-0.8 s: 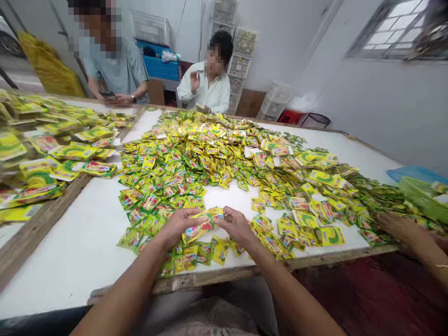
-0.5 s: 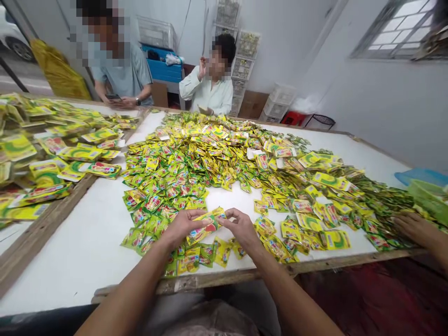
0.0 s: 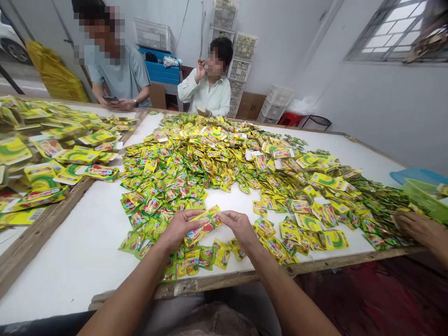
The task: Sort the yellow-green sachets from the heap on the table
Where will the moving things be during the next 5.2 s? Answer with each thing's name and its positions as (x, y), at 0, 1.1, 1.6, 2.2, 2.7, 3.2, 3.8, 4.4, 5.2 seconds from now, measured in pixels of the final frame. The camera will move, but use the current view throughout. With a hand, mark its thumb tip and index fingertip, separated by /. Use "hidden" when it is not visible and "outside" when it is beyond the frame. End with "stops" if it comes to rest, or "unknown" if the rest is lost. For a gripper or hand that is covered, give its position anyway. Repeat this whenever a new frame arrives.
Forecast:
yellow printed carton: (201, 228) (199, 229) (156, 203) (101, 171) stops
yellow printed carton: hidden hidden hidden (261, 157) (216, 188) (208, 215) hidden hidden hidden
green sachet: hidden hidden hidden hidden hidden (241, 199) (225, 212) (219, 213) (221, 217)
right hand: (219, 215)/(215, 218) (206, 226)/(202, 232) (213, 211)/(216, 219) (257, 163)/(265, 158) (222, 192)/(223, 186) (239, 200)/(240, 200) (220, 218)/(223, 214) (217, 218)/(219, 218) (220, 219)/(222, 226)

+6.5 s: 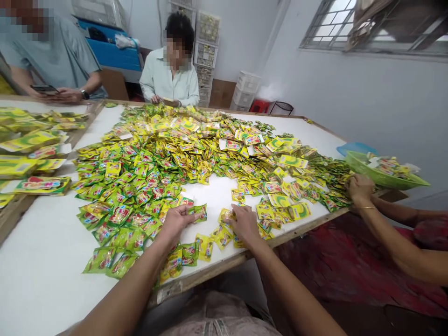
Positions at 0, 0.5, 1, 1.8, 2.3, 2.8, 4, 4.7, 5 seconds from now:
yellow printed carton: hidden hidden hidden (184, 209) (191, 217) (191, 220) (190, 218) (193, 219) (192, 222)
green sachet: (197, 214) (189, 212) (189, 216) (213, 210) (205, 207) (202, 204) hidden hidden hidden
yellow sachet: (227, 217) (204, 212) (200, 215) (223, 210) (215, 203) (209, 197) hidden hidden hidden
left hand: (203, 215)/(197, 209) (200, 213)/(196, 209) (199, 215)/(193, 210) (187, 218)/(187, 193) (199, 221)/(194, 211) (199, 211)/(198, 210) (197, 217)/(201, 211) (199, 216)/(201, 211) (200, 225)/(202, 218)
right hand: (226, 216)/(227, 210) (205, 210)/(211, 213) (199, 214)/(196, 215) (217, 207)/(219, 209) (211, 202)/(210, 200) (204, 199)/(205, 201) (202, 202)/(205, 205) (195, 219)/(198, 210) (193, 213)/(195, 219)

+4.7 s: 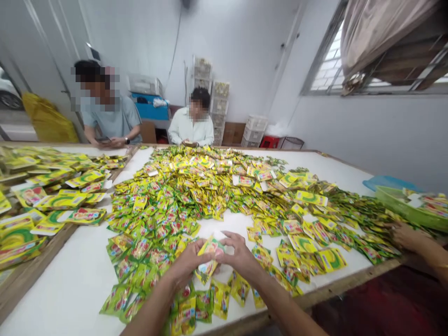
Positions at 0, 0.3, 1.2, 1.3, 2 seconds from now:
yellow printed carton: (209, 258) (208, 260) (97, 216) stops
left hand: (215, 255)/(217, 249) (216, 264)/(218, 257) unknown
right hand: (211, 257)/(213, 248) (209, 250)/(210, 257) (244, 231)/(247, 224) (235, 235)/(236, 228) (235, 224)/(235, 219)

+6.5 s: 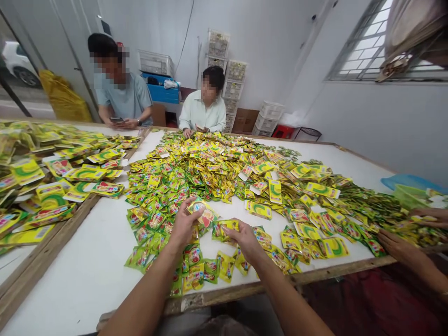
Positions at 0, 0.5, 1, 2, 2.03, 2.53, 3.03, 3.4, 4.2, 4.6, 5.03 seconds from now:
yellow printed carton: (202, 214) (211, 227) (214, 228) (214, 233) (214, 233) (211, 229) (211, 229) (211, 232) (115, 191) (105, 188) (105, 188)
yellow printed carton: (258, 209) (258, 209) (258, 209) (258, 209) (258, 209) (258, 209) (258, 209) (258, 209) (264, 209) (193, 210) (181, 211)
bunch of yellow-green sachets: (225, 230) (243, 218) (238, 224) (227, 225) (227, 224) (220, 218) (222, 217) hidden hidden hidden hidden
left hand: (205, 208)/(196, 198) (214, 218)/(204, 215) (216, 220)/(208, 217) (222, 227)/(224, 223) (222, 227)/(223, 223) (218, 222)/(219, 218) (217, 219)/(220, 217) (218, 222)/(220, 222) (146, 190)/(135, 188) (194, 207)/(191, 207) (183, 205)/(180, 207)
right hand: (226, 226)/(227, 227) (240, 214)/(243, 216) (235, 221)/(235, 220) (227, 221)/(227, 221) (227, 221)/(226, 220) (221, 222)/(222, 220) (224, 219)/(226, 217) (217, 225)/(218, 226) (259, 214)/(254, 206) (205, 198)/(204, 203) (199, 209)/(207, 208)

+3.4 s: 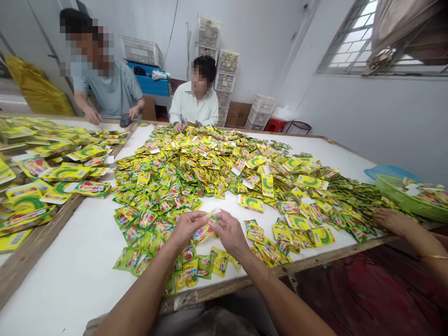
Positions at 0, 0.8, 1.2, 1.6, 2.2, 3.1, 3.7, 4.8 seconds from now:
yellow printed carton: (204, 229) (98, 190) (87, 188) stops
yellow printed carton: (251, 203) (257, 203) (185, 207) (172, 209) (185, 225) (192, 231) (189, 230) (189, 228)
green sachet: hidden hidden hidden (197, 203) (200, 207) (208, 216) hidden hidden
yellow sachet: hidden hidden hidden hidden (224, 205) (223, 206) (222, 206) (206, 214)
left hand: (211, 219)/(213, 218) (133, 188)/(121, 186) (185, 204)/(182, 203) (174, 202)/(171, 204) (190, 211)/(185, 215) (201, 222)/(198, 221) (198, 218)/(194, 219) (195, 216)/(196, 214)
right hand: (210, 221)/(211, 222) (252, 208)/(247, 200) (197, 194)/(197, 199) (192, 205)/(200, 204) (234, 212)/(232, 214) (202, 217)/(206, 216) (220, 209)/(225, 205) (205, 218)/(209, 215)

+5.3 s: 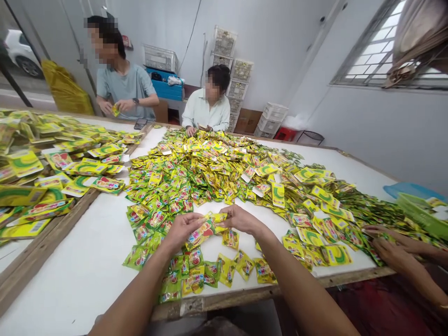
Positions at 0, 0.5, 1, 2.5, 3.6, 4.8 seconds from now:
yellow printed carton: (200, 232) (200, 232) (199, 230) (111, 182) stops
yellow printed carton: hidden hidden hidden (275, 190) (208, 222) (215, 239)
yellow sachet: (219, 222) (216, 219) (211, 215) hidden hidden hidden
yellow-green sachet: hidden hidden hidden hidden (239, 225) (228, 230)
right hand: (214, 227)/(219, 227) (210, 216)/(212, 220) (209, 215)/(217, 221) (262, 189)/(258, 190) (247, 222)/(242, 218) (229, 225)/(231, 224)

